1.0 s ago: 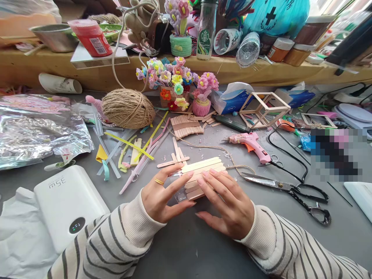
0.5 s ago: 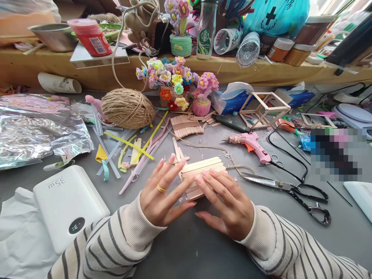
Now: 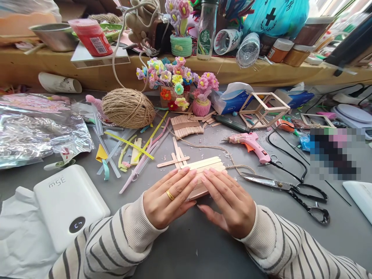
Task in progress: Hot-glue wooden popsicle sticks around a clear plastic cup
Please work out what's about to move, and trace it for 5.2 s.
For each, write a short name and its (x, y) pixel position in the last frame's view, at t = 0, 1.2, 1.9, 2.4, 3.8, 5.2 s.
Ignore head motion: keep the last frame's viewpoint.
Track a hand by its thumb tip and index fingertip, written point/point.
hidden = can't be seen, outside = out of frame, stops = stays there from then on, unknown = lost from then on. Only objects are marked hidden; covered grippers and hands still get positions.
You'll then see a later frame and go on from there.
wooden popsicle stick: (173, 161) (173, 161) (173, 161) (173, 161) (199, 133) (200, 137)
left hand: (192, 199)/(196, 183) (191, 200)/(196, 181) (161, 170)/(163, 158) (161, 167)/(159, 170) (188, 156)/(186, 140) (197, 148)/(196, 140)
right hand: (202, 206)/(203, 181) (200, 209)/(202, 177) (198, 207)/(201, 176) (201, 205)/(201, 177) (215, 151)/(206, 155) (208, 154)/(199, 158)

